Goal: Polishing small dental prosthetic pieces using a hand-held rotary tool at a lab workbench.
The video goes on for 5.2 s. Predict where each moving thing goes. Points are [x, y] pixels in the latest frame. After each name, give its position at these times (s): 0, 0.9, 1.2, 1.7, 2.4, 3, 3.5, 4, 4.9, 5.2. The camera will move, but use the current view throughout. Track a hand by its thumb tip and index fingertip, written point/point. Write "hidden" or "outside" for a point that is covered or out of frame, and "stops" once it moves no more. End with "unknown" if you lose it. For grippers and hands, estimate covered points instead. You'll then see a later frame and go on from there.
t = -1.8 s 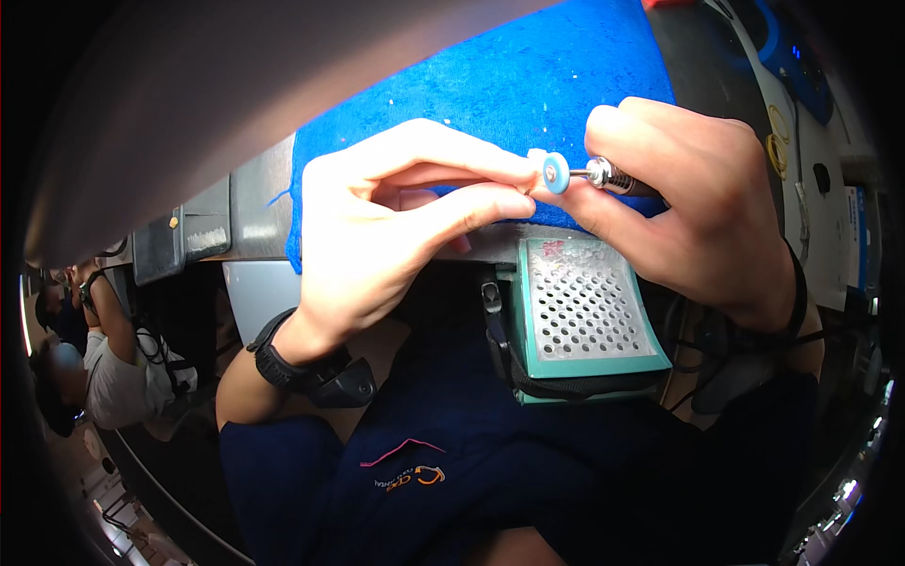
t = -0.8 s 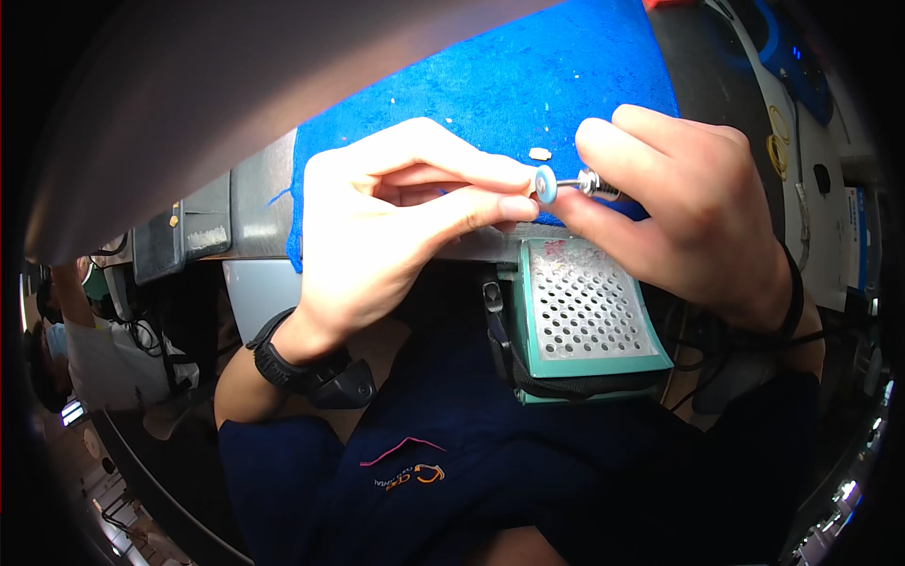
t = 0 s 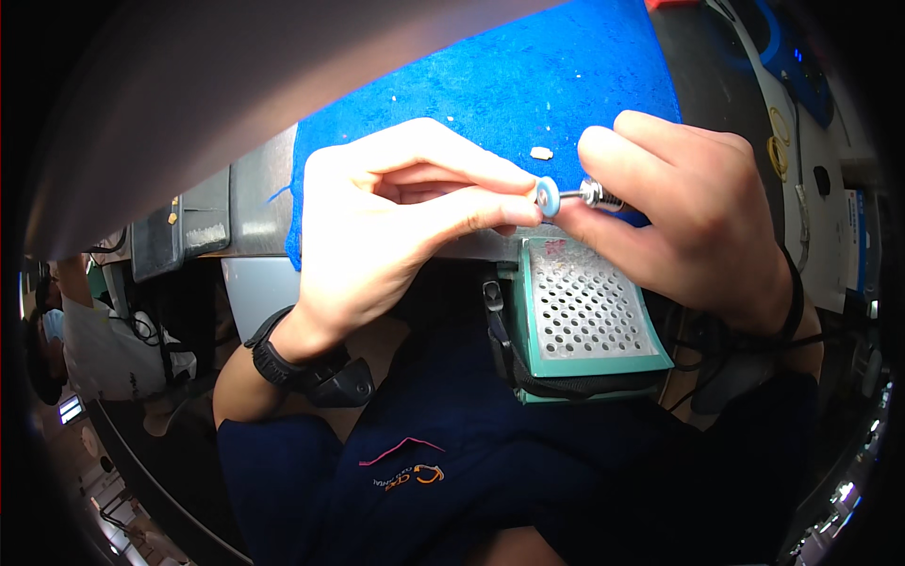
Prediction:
small ivory dental crown: [536, 200] [537, 195] [538, 195] [541, 198] [528, 190] [533, 198] [538, 194] [539, 200] [524, 163] hidden
left hand: [501, 199]/[504, 176] [500, 199]/[498, 181] [499, 189]/[500, 174] [500, 195]/[502, 176] [499, 198]/[496, 177] [501, 204]/[502, 177] [503, 201]/[507, 178] [503, 198]/[507, 176] [499, 156]/[493, 108] [506, 160]/[511, 128]
right hand: [587, 200]/[603, 163] [582, 196]/[610, 168] [588, 192]/[614, 164] [592, 198]/[613, 169] [582, 195]/[601, 165] [586, 199]/[605, 165] [593, 197]/[610, 162] [597, 201]/[610, 170] [554, 163]/[530, 131] [584, 84]/[574, 66]

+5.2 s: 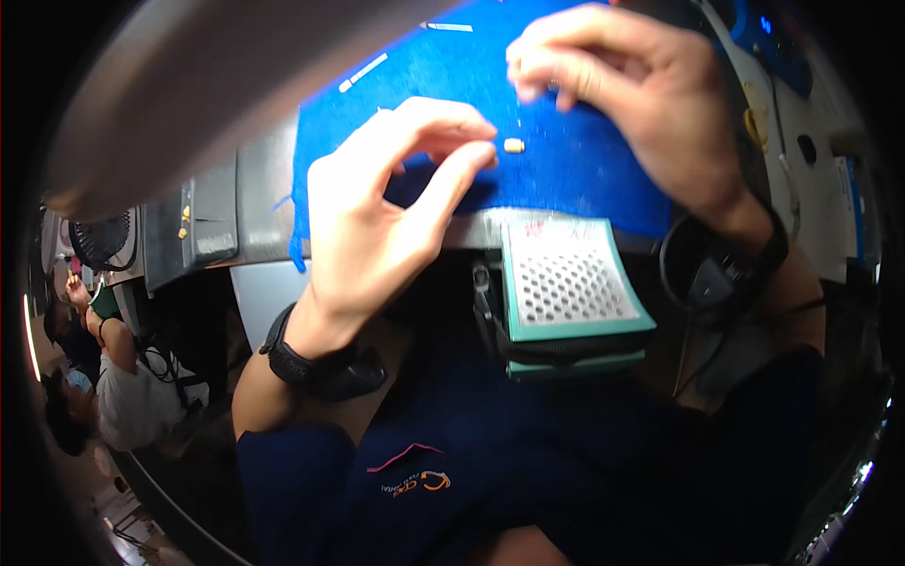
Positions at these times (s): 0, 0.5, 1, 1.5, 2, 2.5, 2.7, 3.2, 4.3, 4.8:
small ivory dental crown: hidden hidden hidden [494, 142] [492, 141] [494, 143] [493, 143] [497, 148] [499, 174] [495, 177]
small ivory dental crown: [513, 144] [503, 131] [477, 129] [492, 146] [487, 142] [492, 143] [492, 144] [501, 155] [501, 179] [500, 180]
left hand: [482, 158]/[481, 128] [498, 148]/[494, 124] [455, 139]/[473, 128] [475, 166]/[476, 128] [466, 165]/[459, 125] [481, 169]/[466, 119] [481, 172]/[458, 120] [491, 181]/[478, 122] [483, 197]/[475, 164] [488, 207]/[476, 168]
right hand: [540, 78]/[529, 64] [535, 98]/[520, 91] [528, 133]/[504, 113] [530, 153]/[513, 127] [526, 155]/[502, 125] [526, 159]/[509, 133] [528, 158]/[507, 134] [543, 164]/[530, 139] [549, 192]/[528, 165] [546, 183]/[526, 166]

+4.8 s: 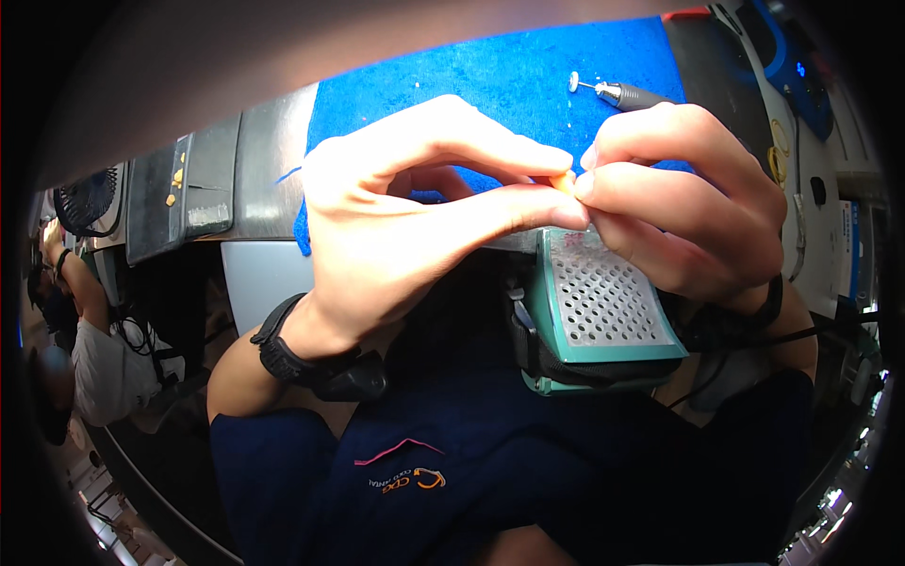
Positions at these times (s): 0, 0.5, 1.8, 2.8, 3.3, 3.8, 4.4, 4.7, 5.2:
rotary handpiece with blue polishing wheel: [631, 98] [631, 98] [631, 98] [631, 98] [633, 89] [634, 83] [624, 160] [618, 166] [611, 171]
small ivory dental crown: [570, 181] [569, 157] [569, 176] [564, 153] [557, 141] [547, 142] stops
small ivory dental crown: [561, 183] [559, 157] [565, 166] [558, 143] [552, 151] [546, 159] [559, 170] [558, 174] [558, 179]
left hand: [538, 207]/[537, 164] [534, 184]/[532, 140] [546, 191]/[547, 146] [545, 163]/[541, 119] [509, 150]/[505, 108] [529, 180]/[525, 138] [548, 192]/[538, 146] [542, 196]/[534, 157] [540, 190]/[537, 157]
right hand: [599, 191]/[596, 175] [605, 171]/[593, 148] [599, 181]/[613, 124] [589, 167]/[573, 130] [584, 140]/[590, 121] [606, 100]/[623, 72] [599, 187]/[623, 137] [595, 187]/[616, 144] [597, 190]/[621, 155]

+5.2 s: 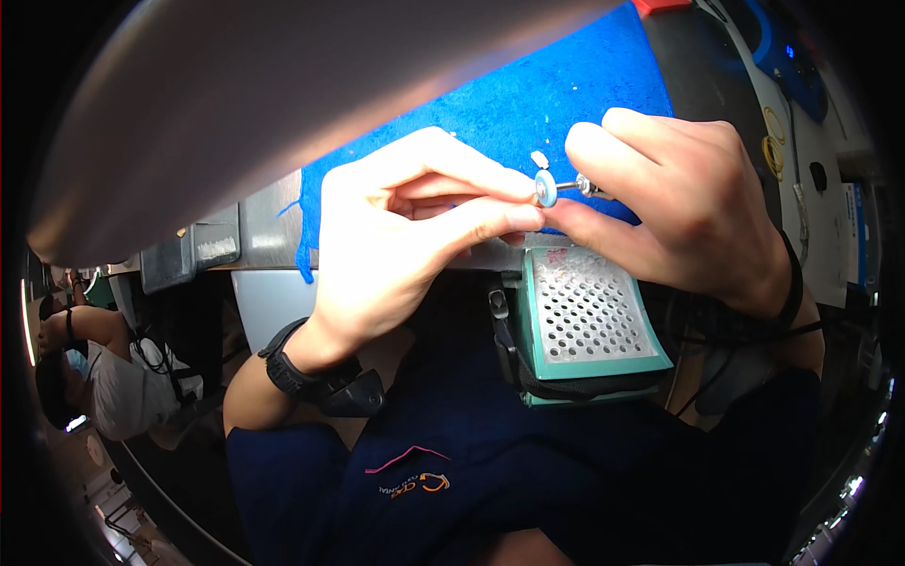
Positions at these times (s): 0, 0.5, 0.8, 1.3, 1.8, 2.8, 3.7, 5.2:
rotary handpiece with blue polishing wheel: [590, 185] [592, 186] [593, 194] [565, 190] [590, 189] [610, 181] [600, 179] [602, 182]
small ivory dental crown: [534, 200] [538, 199] [540, 202] [508, 194] [532, 194] stops
left hand: [518, 211]/[513, 180] [518, 214]/[519, 182] [520, 213]/[521, 187] [479, 199]/[480, 177] [514, 213]/[512, 185] [522, 214]/[518, 169] [510, 212]/[517, 179] [516, 211]/[517, 186]
right hand: [580, 203]/[599, 167] [583, 200]/[603, 169] [585, 206]/[606, 175] [567, 202]/[579, 169] [583, 201]/[599, 167] [594, 188]/[612, 158] [582, 200]/[612, 164] [582, 202]/[613, 164]

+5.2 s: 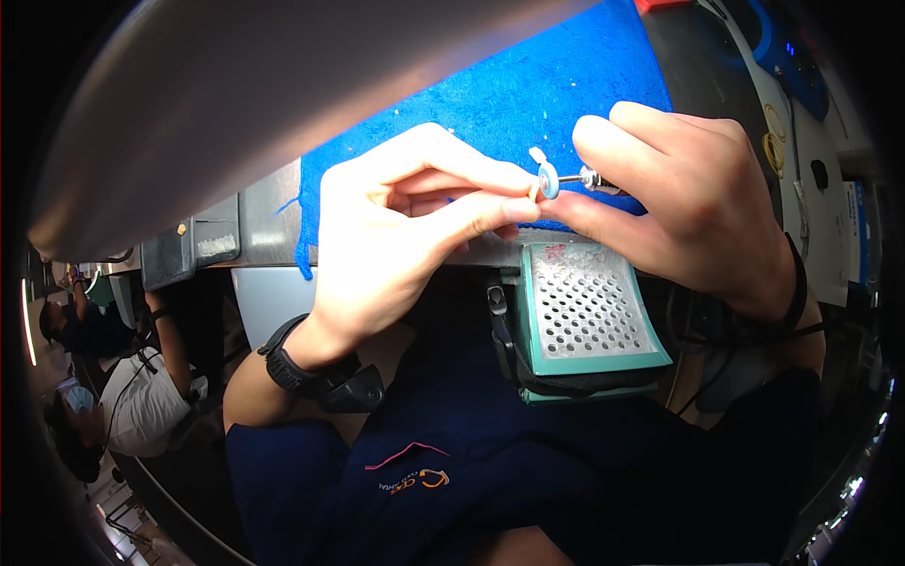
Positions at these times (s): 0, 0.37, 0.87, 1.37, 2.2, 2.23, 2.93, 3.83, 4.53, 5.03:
rotary handpiece with blue polishing wheel: [598, 178] [596, 177] [595, 179] [602, 176] [596, 189] [596, 185] [604, 178] [599, 198] [601, 186] [599, 189]
left hand: [511, 208]/[512, 182] [510, 203]/[513, 180] [508, 203]/[516, 182] [509, 200]/[520, 181] [503, 194]/[519, 181] [503, 194]/[519, 180] [503, 197]/[499, 181] [504, 198]/[501, 187] [498, 195]/[498, 183] [496, 195]/[498, 183]

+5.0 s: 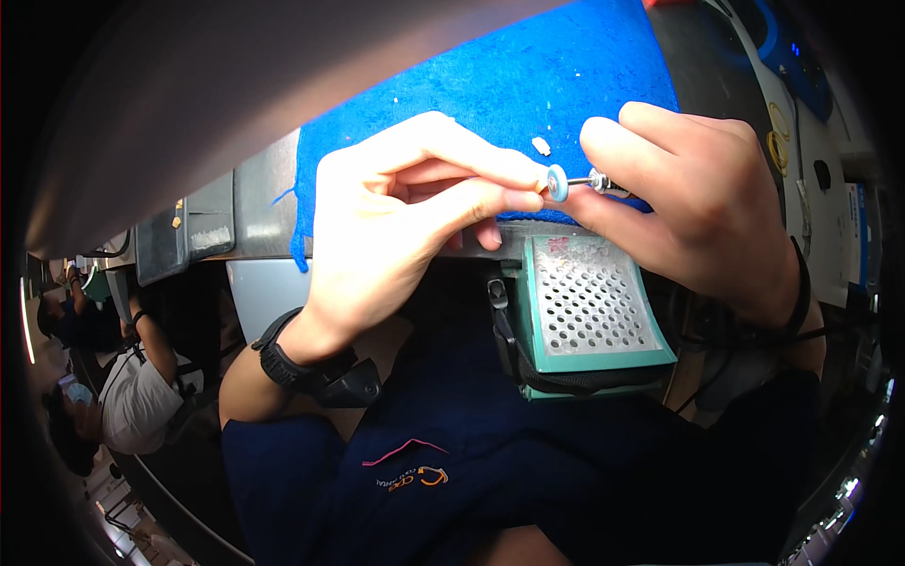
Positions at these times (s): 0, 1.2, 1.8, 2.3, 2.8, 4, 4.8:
rotary handpiece with blue polishing wheel: [604, 181] [561, 91] stops
small ivory dental crown: [540, 146] [547, 133] [542, 164] [562, 182] [559, 181] [552, 166] [547, 170]
small ivory dental crown: [543, 188] [528, 141] [530, 163] [547, 172] [544, 172] [540, 163] [537, 170]
left hand: [498, 185]/[501, 173] [500, 161]/[499, 122] [511, 182]/[504, 145] [520, 189]/[525, 144] [516, 190]/[527, 145] [513, 182]/[536, 122] [500, 189]/[524, 141]
right hand: [597, 194]/[615, 168] [580, 136]/[564, 111] [570, 174]/[562, 142] [571, 195]/[574, 154] [572, 197]/[574, 164] [549, 204]/[545, 188] [547, 198]/[546, 202]

